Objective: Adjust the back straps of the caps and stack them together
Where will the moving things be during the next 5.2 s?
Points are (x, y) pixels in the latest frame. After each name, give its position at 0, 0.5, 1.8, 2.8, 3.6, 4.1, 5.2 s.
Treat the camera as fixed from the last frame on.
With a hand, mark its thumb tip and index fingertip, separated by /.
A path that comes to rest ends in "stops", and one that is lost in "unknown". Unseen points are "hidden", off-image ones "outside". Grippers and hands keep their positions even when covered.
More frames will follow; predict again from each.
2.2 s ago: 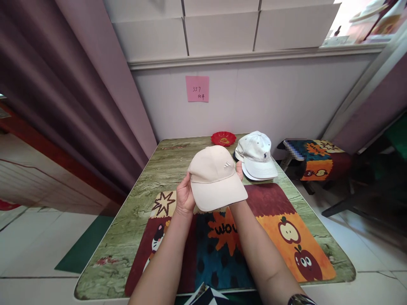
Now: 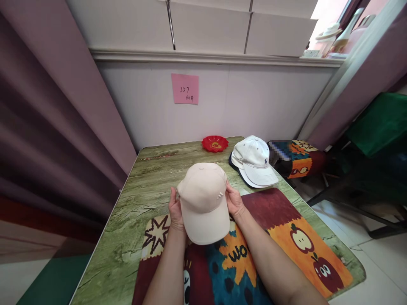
beige baseball cap: (204, 202) (206, 188) (208, 200) (207, 201) (200, 183) (261, 118) (255, 155)
left hand: (174, 189)/(189, 182) (194, 192)/(198, 181) (192, 195)/(202, 190) (194, 194)/(202, 190) (178, 188)/(187, 180) (188, 191)/(195, 189) (188, 192)/(193, 189)
right hand: (223, 184)/(220, 175) (229, 182)/(220, 179) (227, 192)/(219, 190) (224, 190)/(214, 190) (223, 191)/(222, 184) (281, 140)/(280, 136) (279, 173)/(280, 180)

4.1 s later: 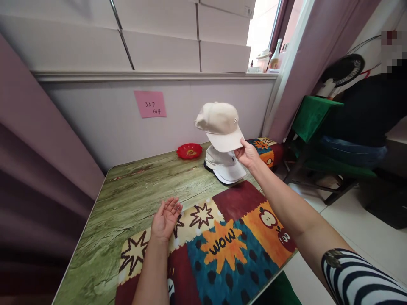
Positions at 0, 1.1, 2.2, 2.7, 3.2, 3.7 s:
beige baseball cap: (221, 125) (224, 157) stops
left hand: (165, 203)/(172, 199) (166, 204)/(170, 200) (166, 205)/(171, 201) (167, 204)/(171, 201) (179, 203)/(180, 207) (183, 208)/(176, 195)
right hand: (239, 141)/(237, 138) (246, 169)/(247, 174) (235, 172)/(234, 172) (225, 192)/(230, 199) (220, 200)/(227, 205) (211, 199)/(209, 197)

